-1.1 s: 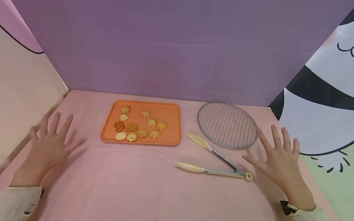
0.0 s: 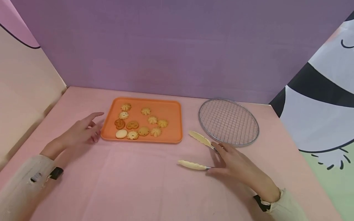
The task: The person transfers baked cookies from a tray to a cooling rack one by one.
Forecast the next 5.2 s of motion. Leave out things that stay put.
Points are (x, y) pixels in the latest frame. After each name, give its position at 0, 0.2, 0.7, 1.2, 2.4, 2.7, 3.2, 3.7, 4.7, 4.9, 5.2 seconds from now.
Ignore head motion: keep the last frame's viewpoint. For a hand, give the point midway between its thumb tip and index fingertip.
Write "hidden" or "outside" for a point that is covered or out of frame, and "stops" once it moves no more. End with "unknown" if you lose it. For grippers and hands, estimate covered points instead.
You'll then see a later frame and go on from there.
metal tongs with cream tips: (213, 160) (214, 159) (214, 159) (213, 157) (206, 133) (201, 129) (191, 126) (190, 125) (195, 129) (200, 127) (206, 124)
golden swirl cookie: (163, 123) (163, 123) (163, 123) (163, 123) (163, 123) (163, 123) (163, 123) (163, 122) (168, 125) (171, 121) (178, 118)
right hand: (215, 155) (215, 155) (214, 156) (213, 154) (207, 132) (201, 128) (191, 126) (189, 127) (195, 129) (199, 127) (204, 125)

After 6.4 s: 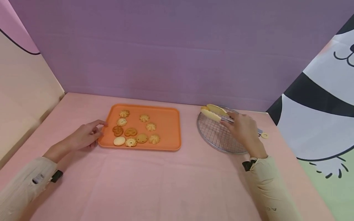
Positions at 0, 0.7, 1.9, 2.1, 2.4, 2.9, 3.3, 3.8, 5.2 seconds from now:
metal tongs with cream tips: (230, 118) (234, 120) (231, 119) (229, 117) (223, 118) (210, 121) (195, 127) (184, 136) (180, 143)
golden swirl cookie: (205, 108) (211, 110) (212, 114) stops
right hand: (229, 118) (234, 119) (232, 118) (231, 115) (225, 116) (212, 121) (199, 128) (188, 137) (181, 145)

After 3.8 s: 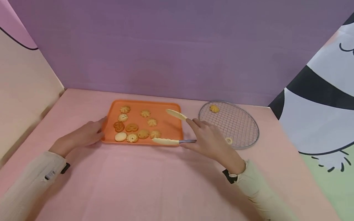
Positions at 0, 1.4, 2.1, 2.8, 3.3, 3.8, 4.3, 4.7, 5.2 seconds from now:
metal tongs with cream tips: (186, 131) (181, 139) (185, 139) (198, 130) (208, 127) (221, 122) (236, 118) (244, 118) (250, 120)
golden swirl cookie: (155, 134) (156, 133) (158, 132) (171, 122) (183, 117) (197, 110) (213, 106) (221, 105) (227, 107)
right hand: (190, 132) (183, 140) (186, 139) (199, 132) (209, 128) (221, 122) (234, 118) (243, 117) (248, 119)

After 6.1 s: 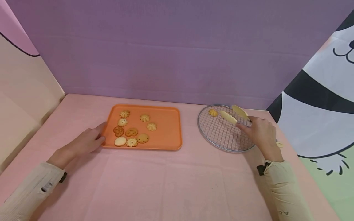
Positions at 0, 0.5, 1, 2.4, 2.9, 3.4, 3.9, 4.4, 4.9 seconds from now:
metal tongs with cream tips: (246, 123) (231, 122) (216, 129) (188, 136) (179, 132) (177, 131) (175, 132) (176, 132) (180, 131)
right hand: (246, 122) (232, 120) (220, 129) (191, 136) (183, 132) (180, 132) (177, 133) (178, 132) (181, 132)

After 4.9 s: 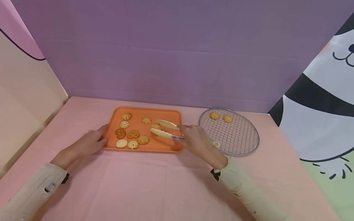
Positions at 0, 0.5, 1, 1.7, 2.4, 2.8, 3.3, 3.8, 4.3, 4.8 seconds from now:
metal tongs with cream tips: (181, 133) (184, 135) (193, 137) (212, 135) (229, 132) (236, 132) (232, 133) (232, 134) (231, 133) (224, 131)
golden swirl cookie: (157, 126) (159, 127) (167, 128) (186, 122) (205, 119) (212, 119) (210, 122) stops
right hand: (182, 134) (186, 135) (194, 137) (212, 133) (229, 131) (235, 131) (231, 132) (230, 134) (230, 132) (228, 130)

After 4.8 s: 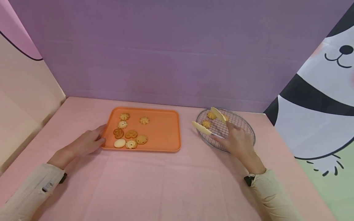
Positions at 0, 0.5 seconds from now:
metal tongs with cream tips: (221, 130) (211, 131)
right hand: (224, 129) (215, 130)

